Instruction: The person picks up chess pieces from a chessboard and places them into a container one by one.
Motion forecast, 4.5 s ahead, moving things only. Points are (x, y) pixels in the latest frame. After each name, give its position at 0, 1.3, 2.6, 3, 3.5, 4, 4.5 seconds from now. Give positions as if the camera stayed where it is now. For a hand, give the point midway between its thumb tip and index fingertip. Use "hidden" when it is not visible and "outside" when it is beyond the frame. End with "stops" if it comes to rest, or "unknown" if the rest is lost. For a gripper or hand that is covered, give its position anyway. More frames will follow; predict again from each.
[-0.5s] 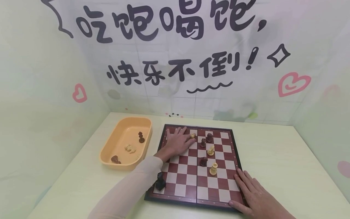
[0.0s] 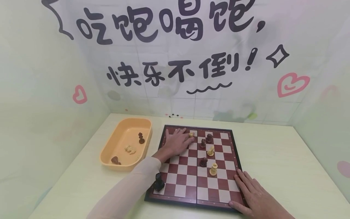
cream chess piece: (190, 135) (188, 131) (177, 129) (173, 131) (165, 130) (159, 131) (150, 130)
left hand: (188, 135) (185, 133) (174, 133) (171, 133) (163, 133) (158, 133) (150, 132)

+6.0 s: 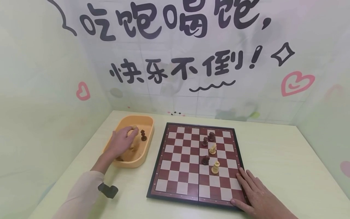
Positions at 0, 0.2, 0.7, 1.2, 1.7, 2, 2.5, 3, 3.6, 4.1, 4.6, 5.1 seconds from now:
cream chess piece: (131, 132) (135, 135) (144, 144) stops
left hand: (132, 128) (132, 128) (133, 127) (140, 129) (145, 130) (150, 130) (157, 132) (161, 132) (165, 134) (170, 137) (175, 140) (182, 146)

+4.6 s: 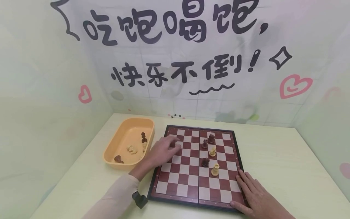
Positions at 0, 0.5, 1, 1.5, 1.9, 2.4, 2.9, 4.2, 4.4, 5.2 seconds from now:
left hand: (175, 142) (182, 148) (186, 151) (192, 156) (197, 159) (201, 160) (203, 161) (203, 163) (203, 163) (201, 158)

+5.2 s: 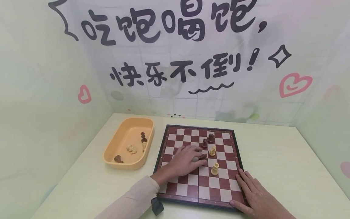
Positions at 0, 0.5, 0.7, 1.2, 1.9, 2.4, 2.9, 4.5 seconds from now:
dark brown chess knight: (202, 157) (200, 154) (198, 153) (196, 151) (190, 146) (178, 140) (164, 137) (143, 136)
left hand: (200, 157) (198, 155) (197, 154) (194, 152) (189, 145) (177, 139) (164, 137) (142, 137)

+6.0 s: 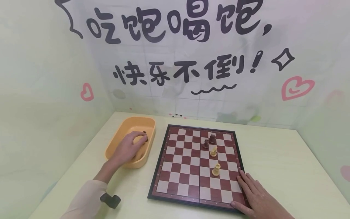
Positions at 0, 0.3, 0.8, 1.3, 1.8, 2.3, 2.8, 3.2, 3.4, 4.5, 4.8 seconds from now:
left hand: (142, 137) (145, 136) (149, 136) (155, 137) (161, 139) (169, 144) (174, 146) (180, 150) (182, 151) (197, 161) (202, 164)

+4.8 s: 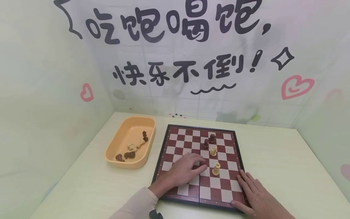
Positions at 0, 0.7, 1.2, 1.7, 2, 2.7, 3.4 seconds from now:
cream chess rook: (216, 169) (216, 169) (217, 168) (217, 168) (218, 167) (217, 168) (215, 162)
left hand: (202, 164) (209, 168) (213, 171) (213, 170) (214, 171) (214, 171) (212, 165)

